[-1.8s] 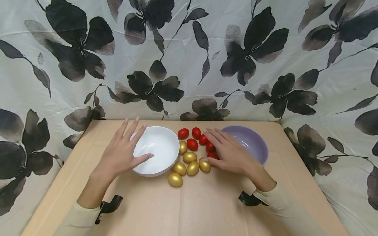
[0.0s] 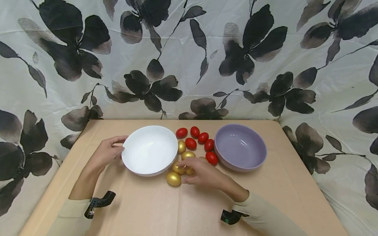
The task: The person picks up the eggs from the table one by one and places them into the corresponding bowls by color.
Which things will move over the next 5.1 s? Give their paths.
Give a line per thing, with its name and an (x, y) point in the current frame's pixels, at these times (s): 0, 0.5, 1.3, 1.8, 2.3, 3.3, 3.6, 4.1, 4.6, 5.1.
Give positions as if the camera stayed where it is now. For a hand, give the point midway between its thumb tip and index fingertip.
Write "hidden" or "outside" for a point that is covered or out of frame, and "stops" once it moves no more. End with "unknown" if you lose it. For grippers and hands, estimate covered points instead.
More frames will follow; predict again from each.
gold egg: (173, 179) (173, 179) (172, 181) (170, 184) (170, 185) (177, 177) (179, 172) (178, 166) (176, 158) (170, 153)
right hand: (177, 175) (172, 181) (170, 183) (168, 186) (168, 186) (173, 180) (175, 174) (174, 168) (172, 161) (167, 154)

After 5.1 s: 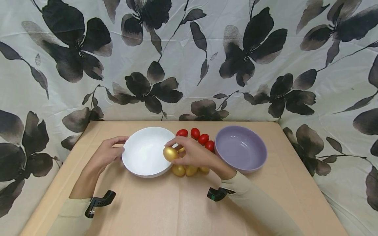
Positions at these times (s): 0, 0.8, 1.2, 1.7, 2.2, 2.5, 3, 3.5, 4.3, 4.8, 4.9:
gold egg: (170, 154) (170, 151) (166, 150) (164, 149) (161, 150) (158, 152) (156, 154) stops
right hand: (167, 155) (160, 150) (158, 149) (156, 151) (153, 153) (150, 153) (151, 155) (154, 150) (171, 152) (180, 158) (180, 159)

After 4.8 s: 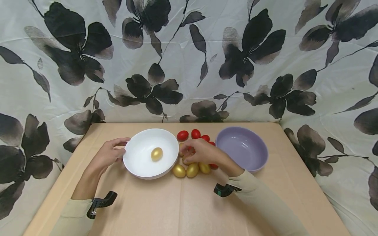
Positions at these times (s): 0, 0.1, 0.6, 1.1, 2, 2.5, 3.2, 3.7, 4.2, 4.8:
gold egg: (179, 171) (179, 171) (179, 171) (178, 173) (176, 175) (179, 172) (186, 161) (184, 149) (158, 158) (158, 158)
right hand: (180, 159) (181, 160) (180, 167) (176, 173) (174, 176) (176, 173) (184, 160) (182, 150) (141, 206) (148, 178)

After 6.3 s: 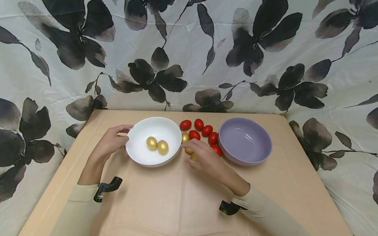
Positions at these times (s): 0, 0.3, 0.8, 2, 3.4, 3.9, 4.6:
right hand: (182, 154) (185, 154) (189, 156) (192, 162) (191, 163) (190, 161) (190, 154)

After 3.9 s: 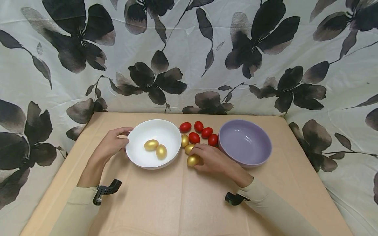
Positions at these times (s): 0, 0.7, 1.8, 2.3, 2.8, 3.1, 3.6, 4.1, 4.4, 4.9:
gold egg: (193, 161) (193, 154) (188, 143) (182, 140) (174, 141) (172, 142) (169, 148) (162, 145) stops
right hand: (190, 163) (190, 156) (184, 144) (179, 142) (171, 143) (169, 145) (165, 150) (172, 145) (176, 145) (176, 150)

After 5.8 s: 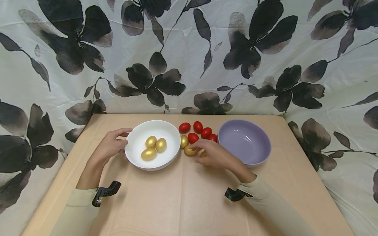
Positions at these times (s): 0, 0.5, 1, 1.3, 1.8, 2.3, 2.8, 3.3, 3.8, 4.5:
gold egg: (204, 157) (204, 157) (204, 160) (203, 161) (203, 162) (202, 163) (201, 164) (200, 162) (198, 159) (194, 149)
right hand: (191, 156) (195, 156) (197, 158) (199, 161) (199, 164) (198, 165) (197, 166) (196, 164) (195, 159) (191, 149)

